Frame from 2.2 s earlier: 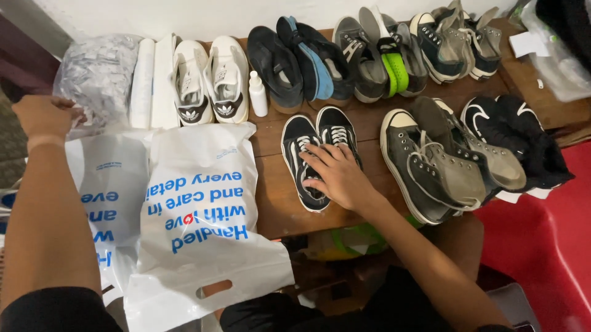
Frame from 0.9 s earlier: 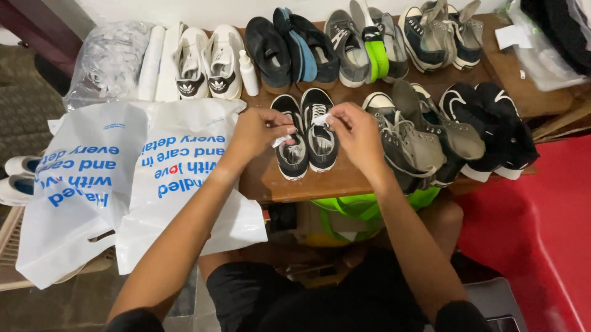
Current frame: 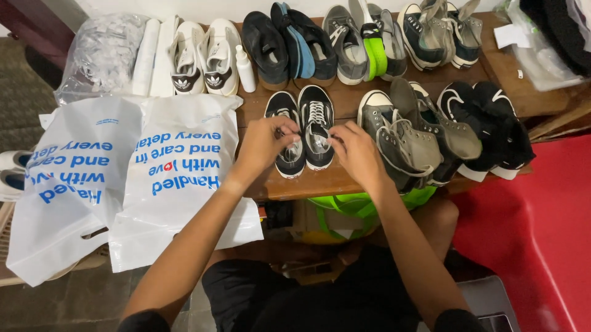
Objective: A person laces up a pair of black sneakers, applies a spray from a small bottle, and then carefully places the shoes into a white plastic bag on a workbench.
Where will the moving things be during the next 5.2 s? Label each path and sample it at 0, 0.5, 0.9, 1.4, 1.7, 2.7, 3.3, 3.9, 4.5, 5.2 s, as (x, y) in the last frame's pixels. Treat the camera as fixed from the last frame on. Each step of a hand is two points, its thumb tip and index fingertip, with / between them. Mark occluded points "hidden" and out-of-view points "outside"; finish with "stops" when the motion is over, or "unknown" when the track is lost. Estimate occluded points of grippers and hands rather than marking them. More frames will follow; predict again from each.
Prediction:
filled white printed plastic bag: (181, 168) (181, 168) (181, 168) (181, 168) (179, 173) (185, 184) (184, 177) (187, 178) (189, 177) (191, 177)
filled white printed plastic bag: (74, 179) (74, 179) (74, 179) (74, 179) (70, 188) (66, 201) (76, 197) (71, 196) (84, 191) (64, 187)
left hand: (298, 140)/(300, 130) (298, 165)/(300, 159) (297, 170)/(299, 163) (202, 128)/(198, 112) (127, 135)/(89, 111) (112, 152)/(86, 132) (103, 122)/(107, 120) (122, 118)/(114, 122) (132, 112)/(130, 112) (128, 109)/(135, 110)
right hand: (331, 139)/(329, 134) (315, 161)/(312, 148) (317, 168)/(312, 155) (245, 168)/(238, 136) (170, 193)/(150, 136) (169, 203)/(157, 163) (167, 199)/(155, 160) (173, 198)/(161, 160) (177, 195)/(167, 159) (177, 195)/(167, 158)

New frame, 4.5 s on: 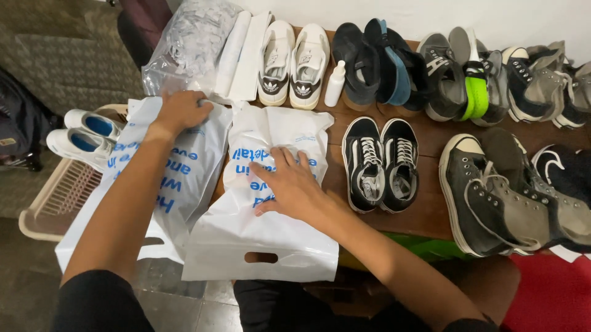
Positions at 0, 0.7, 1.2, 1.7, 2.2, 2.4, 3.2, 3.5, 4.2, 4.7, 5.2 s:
filled white printed plastic bag: (157, 177) (145, 172) (145, 172) (145, 172) (145, 172) (145, 172) (145, 172) (145, 172) (145, 172) (145, 172) (161, 177)
left hand: (210, 103)/(206, 101) (208, 99)/(211, 100) (210, 101)/(216, 105) (217, 107)/(222, 113) (211, 101)/(216, 108) (207, 97)/(213, 104) (225, 86)/(228, 85) (284, 94)/(289, 89) (324, 164)/(323, 148) (304, 132)/(296, 111) (164, 134)/(133, 138)
right hand: (257, 208)/(252, 167) (257, 208)/(252, 166) (258, 208)/(253, 166) (256, 208)/(253, 166) (256, 209)/(253, 167) (257, 208)/(253, 166) (247, 205)/(244, 162) (270, 166)/(273, 143) (343, 103)/(340, 99) (339, 109)/(344, 107) (283, 170)/(295, 145)

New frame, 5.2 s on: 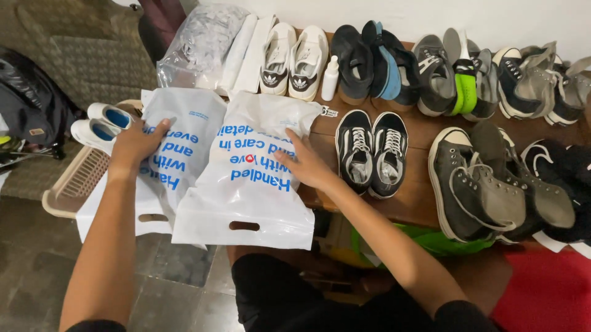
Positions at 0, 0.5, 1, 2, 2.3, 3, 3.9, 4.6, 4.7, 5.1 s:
filled white printed plastic bag: (166, 157) (154, 151) stops
stack of folded white plastic bags: (254, 55) (254, 55) (259, 43) (246, 47) (246, 45) (253, 45) (257, 44) (250, 45) (249, 42) (249, 33)
left hand: (170, 119)/(144, 123) (182, 93)/(164, 77) (260, 80)/(257, 67) (221, 68)/(234, 59) (215, 67)/(230, 57) (252, 89)/(241, 78) (254, 81)/(242, 76) (234, 69)/(230, 68) (233, 66)/(230, 67) (237, 68)/(237, 68)
right hand: (272, 150)/(286, 131) (293, 140)/(303, 124) (301, 148)/(308, 132) (303, 149)/(304, 136) (302, 149)/(304, 135) (302, 152)/(304, 136) (293, 131)/(291, 109) (254, 106)/(253, 89) (251, 92)/(248, 77) (238, 76)/(239, 59)

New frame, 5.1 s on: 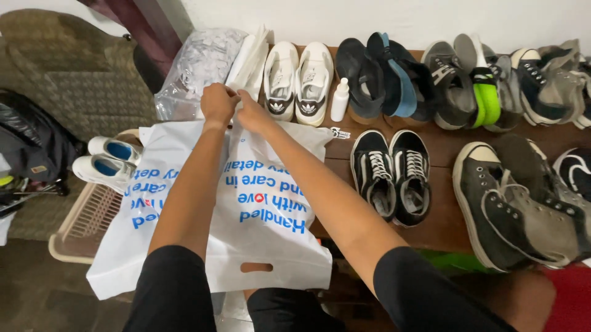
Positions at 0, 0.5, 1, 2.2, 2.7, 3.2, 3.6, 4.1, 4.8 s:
white printed plastic bag: hidden hidden (251, 67) (285, 39) (353, 29) (446, 77) (446, 90) (467, 109) (425, 126)
stack of folded white plastic bags: (248, 65) (248, 65) (239, 76) (246, 69) (267, 74) (269, 90) stops
left hand: (237, 99)/(236, 98) (232, 107)/(239, 100) (230, 108)/(236, 99) (241, 102)/(246, 92) (264, 72)/(268, 48) (461, 69)/(470, 60) (430, 71)/(448, 70) (372, 121)/(431, 125) (355, 176)/(370, 171)
right hand: (239, 111)/(239, 91) (242, 104)/(242, 105) (248, 95)/(249, 87) (344, 18)/(342, 9) (396, 24)/(400, 17) (466, 70)/(469, 65) (513, 94)/(494, 103) (545, 96)/(568, 66) (457, 193)/(458, 167)

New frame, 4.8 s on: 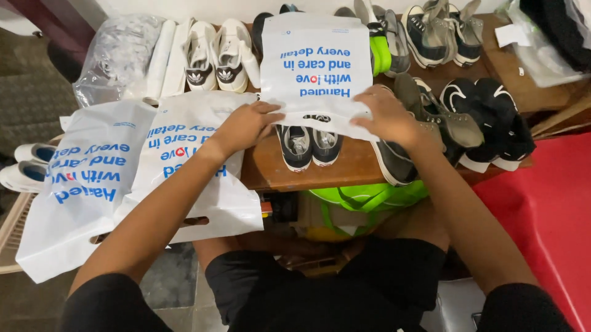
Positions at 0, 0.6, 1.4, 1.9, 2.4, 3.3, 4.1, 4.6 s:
left hand: (269, 126)/(283, 120) (306, 122)/(308, 119) (312, 113)/(315, 107) (315, 108)/(318, 104) (315, 108)/(317, 107) (324, 111)/(324, 107) (301, 100)/(303, 98) (305, 95)/(309, 92)
right hand: (354, 124)/(353, 103) (330, 118)/(338, 120) (326, 123)/(324, 120) (325, 112)/(322, 112) (324, 113)/(322, 114) (330, 108)/(330, 110) (329, 121)/(326, 121) (302, 129)/(297, 113)

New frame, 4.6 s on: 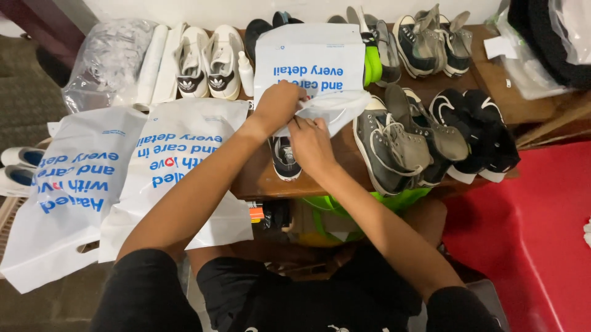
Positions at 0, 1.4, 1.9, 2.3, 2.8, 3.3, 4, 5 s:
white printed plastic bag: (312, 74) (309, 85) (307, 86) (312, 80) (312, 80) (316, 84) (320, 86) (309, 81)
left hand: (296, 106)/(300, 102) (286, 93)/(292, 93) (283, 122)/(310, 127) (280, 98)/(274, 105) (269, 97)/(280, 78) (286, 116)/(293, 80) (289, 112)/(294, 100) (261, 108)/(269, 94)
right hand: (293, 140)/(288, 123) (342, 109)/(345, 96) (365, 98)/(361, 102) (369, 95)/(363, 86) (367, 94)/(359, 71) (345, 108)/(343, 87) (309, 119)/(308, 108) (331, 139)/(323, 125)

